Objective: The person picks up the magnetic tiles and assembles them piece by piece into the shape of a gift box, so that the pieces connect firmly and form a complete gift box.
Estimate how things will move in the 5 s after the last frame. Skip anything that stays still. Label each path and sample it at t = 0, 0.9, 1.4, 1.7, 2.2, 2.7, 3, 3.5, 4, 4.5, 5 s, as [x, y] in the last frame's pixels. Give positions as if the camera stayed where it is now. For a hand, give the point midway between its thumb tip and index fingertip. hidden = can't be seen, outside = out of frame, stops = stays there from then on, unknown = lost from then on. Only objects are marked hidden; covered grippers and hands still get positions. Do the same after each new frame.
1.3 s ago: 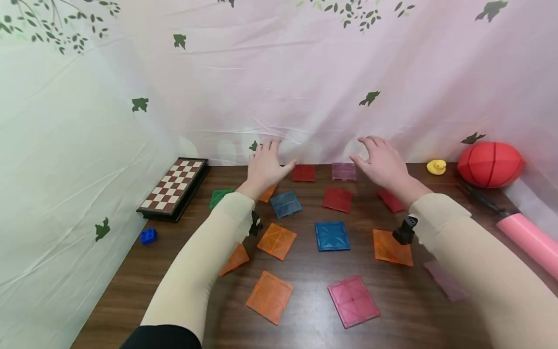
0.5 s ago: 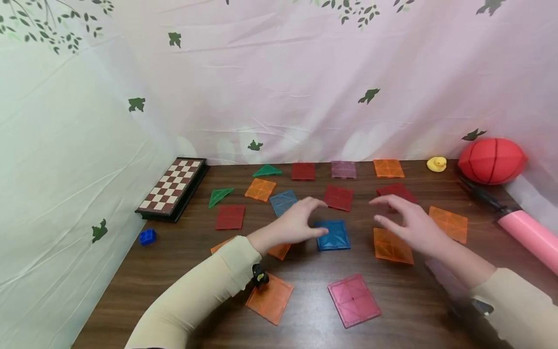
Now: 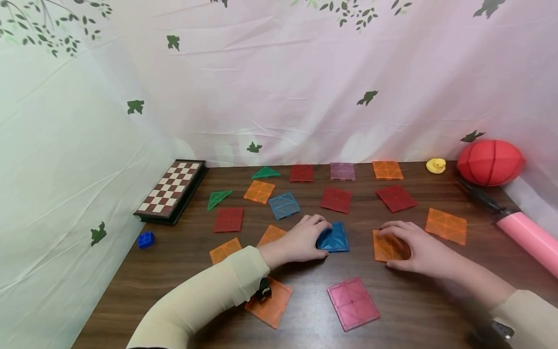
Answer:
orange square tile: [391, 246] [358, 239] stops
red square tile: [336, 200] [336, 200] [336, 200] [336, 200] [335, 199] [344, 204] [350, 208] [349, 213] stops
light blue square tile: [284, 206] [284, 206] [284, 206] [284, 206] [284, 206] [284, 206] [284, 206] [284, 206] [289, 206] [289, 205] [307, 204]
left hand: [337, 242] [331, 242] [330, 242] [332, 242] [331, 241] [331, 241] [331, 241] [331, 241] [306, 212] [296, 207] [315, 207]
right hand: [387, 252] [355, 245] [350, 239] [348, 211] [340, 202] [347, 206] [353, 211] [354, 215] [354, 241] unknown

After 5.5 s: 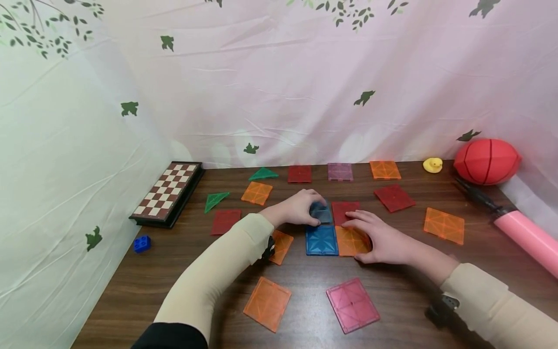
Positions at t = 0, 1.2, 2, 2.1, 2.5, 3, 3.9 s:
red square tile: [394, 199] [394, 199] [390, 195] [389, 196] [385, 200] [377, 212] [374, 212]
left hand: [328, 215] [328, 241] stops
right hand: [353, 243] [351, 244] [395, 195] [396, 196] [390, 202] [379, 215] [405, 227]

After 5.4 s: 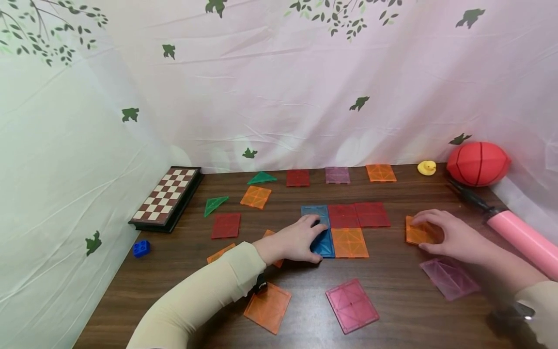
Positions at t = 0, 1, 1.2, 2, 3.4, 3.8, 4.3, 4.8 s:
orange square tile: [422, 231] [380, 243] [380, 243] [373, 241] stops
orange square tile: [277, 263] [277, 263] [277, 263] [273, 249] [284, 244] stops
orange square tile: [255, 197] [255, 197] [255, 197] [255, 197] [260, 197] [261, 199] [272, 205] [281, 212]
right hand: [423, 240] [381, 251] [375, 249] [365, 245] stops

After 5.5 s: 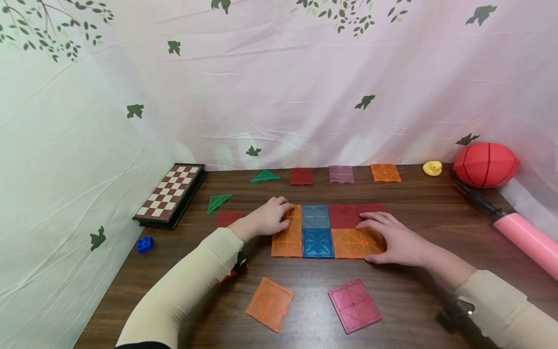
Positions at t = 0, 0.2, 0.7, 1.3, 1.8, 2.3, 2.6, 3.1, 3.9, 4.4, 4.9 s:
purple square tile: [341, 174] [341, 174] [341, 174] [341, 174] [341, 174] [340, 174] [339, 174] [338, 186] [335, 195] stops
left hand: [296, 215] [296, 216] [296, 220] [304, 246] stops
right hand: [366, 246] [366, 247] [363, 247] [364, 244] [362, 196] [346, 175] [345, 177] [342, 188] [341, 195] [321, 181] [307, 181]

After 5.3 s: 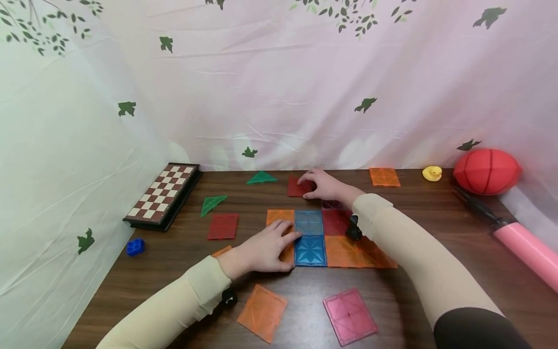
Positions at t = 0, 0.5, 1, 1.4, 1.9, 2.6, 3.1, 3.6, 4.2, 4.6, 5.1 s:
red square tile: [300, 186] [304, 196] [306, 201] stops
pink square tile: [350, 316] [350, 316] [350, 316] [350, 316] [350, 316] [350, 316] [358, 312] [357, 293] [350, 290] stops
orange square tile: [262, 312] [262, 312] [262, 312] [262, 312] [262, 312] [262, 312] [262, 312] [262, 312] [262, 312] [265, 326] [277, 325]
right hand: [305, 191] [311, 201] [315, 205] [331, 214] [372, 252] stops

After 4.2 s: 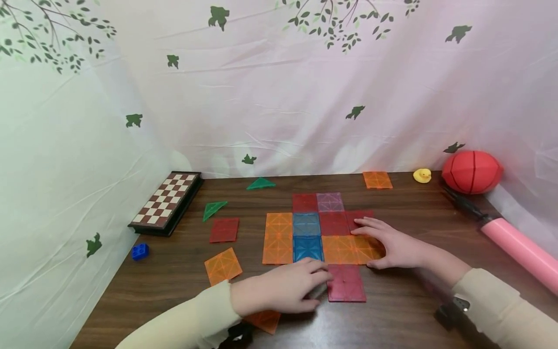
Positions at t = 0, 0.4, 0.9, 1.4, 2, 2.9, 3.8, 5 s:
red square tile: [357, 216] [357, 216] [357, 216] [357, 216] [357, 216] [360, 221] [352, 213] [346, 210]
orange square tile: [369, 249] [370, 249] [369, 249] hidden hidden [371, 249] [364, 242] [357, 234]
pink square tile: [345, 283] [345, 283] [345, 283] [345, 283] [345, 283] [347, 282] [348, 274] [346, 255]
orange square tile: [265, 321] [266, 307] [277, 308] [303, 296] [314, 281] [319, 286] [318, 278] hidden
left hand: [332, 296] [274, 316] [280, 315] [305, 304] [316, 295] [339, 285] [342, 279] [343, 258]

